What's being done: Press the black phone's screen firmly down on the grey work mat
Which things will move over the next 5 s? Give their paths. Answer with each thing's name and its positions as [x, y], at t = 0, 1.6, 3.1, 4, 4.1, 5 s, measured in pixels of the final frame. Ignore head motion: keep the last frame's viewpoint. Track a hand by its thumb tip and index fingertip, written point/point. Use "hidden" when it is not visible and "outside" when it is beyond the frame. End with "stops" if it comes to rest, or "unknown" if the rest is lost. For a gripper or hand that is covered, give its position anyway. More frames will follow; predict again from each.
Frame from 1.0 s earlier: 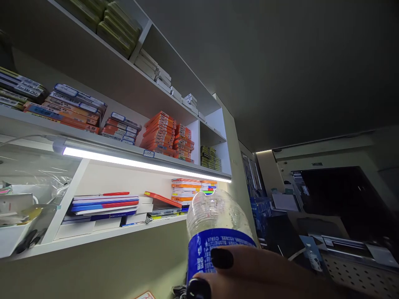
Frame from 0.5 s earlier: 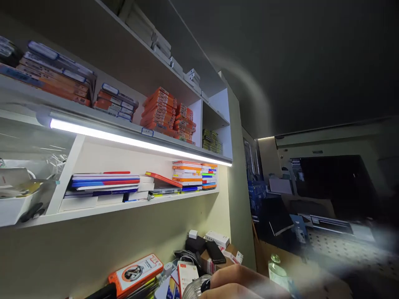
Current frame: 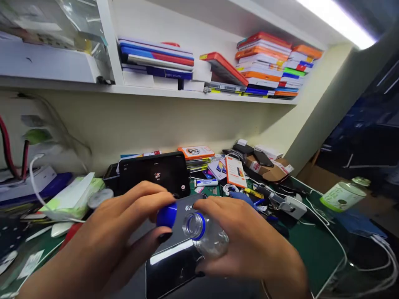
clear plastic Pepsi bottle with blue label: [209, 235] [191, 214] [176, 296] [196, 294] [198, 294] [216, 178]
blue bottle cap: hidden [174, 204] [158, 239] [173, 289] [164, 279] [219, 168]
right hand: [198, 262]/[195, 216] [184, 232]/[184, 204] outside/[158, 270] unknown

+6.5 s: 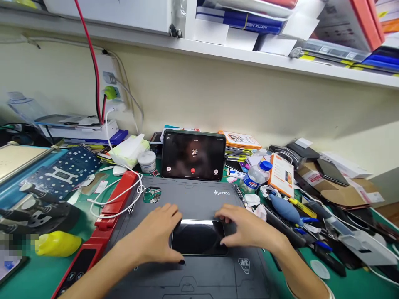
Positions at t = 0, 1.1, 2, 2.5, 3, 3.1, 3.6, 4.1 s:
left hand: [178, 250]/[177, 224] [177, 220]/[178, 223] [169, 250]/[179, 228] [172, 251]/[178, 234] [172, 248]/[179, 233] stops
right hand: [214, 231]/[216, 218] [223, 220]/[213, 219] [224, 252]/[215, 220] [228, 241]/[220, 221] [230, 217]/[226, 219] stops

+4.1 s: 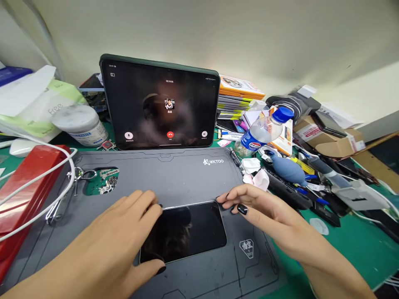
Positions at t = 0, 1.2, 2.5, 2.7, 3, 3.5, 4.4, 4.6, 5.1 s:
left hand: [150, 248]/[157, 225] [151, 251]/[153, 231] [129, 251]/[149, 223] [129, 249]/[148, 222] [131, 250]/[147, 223] [128, 258]/[146, 225] [136, 266]/[146, 228] stops
right hand: [237, 203]/[227, 202] [224, 239]/[216, 207] [219, 236]/[207, 205] [219, 235]/[206, 208] [218, 234]/[203, 212] [217, 234]/[201, 214] [217, 237]/[202, 217] [218, 236]/[202, 219] [220, 237]/[203, 221]

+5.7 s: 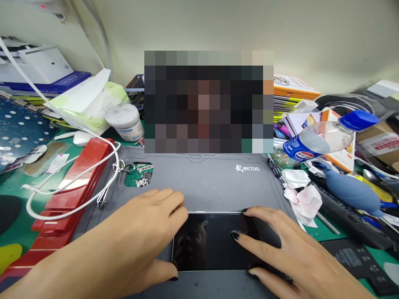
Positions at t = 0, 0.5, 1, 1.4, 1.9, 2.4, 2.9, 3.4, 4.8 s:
left hand: [169, 272]/[175, 236] [169, 260]/[176, 230] [171, 261]/[176, 231] [174, 258]/[176, 231] [172, 263]/[174, 234] [174, 263]/[172, 234] [174, 261]/[171, 234] [171, 270]/[180, 221] [177, 260]/[176, 232]

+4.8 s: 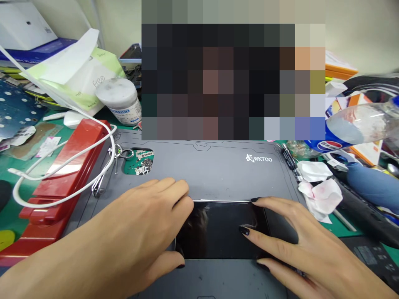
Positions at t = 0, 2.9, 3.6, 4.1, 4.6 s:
left hand: [180, 252]/[179, 223] [165, 238]/[180, 216] [175, 251]/[180, 225] [178, 252]/[182, 221] [179, 251]/[182, 221]
right hand: [266, 251]/[242, 232] [275, 251]/[257, 217] [274, 253]/[252, 223] [272, 254]/[249, 225] [274, 254]/[249, 227]

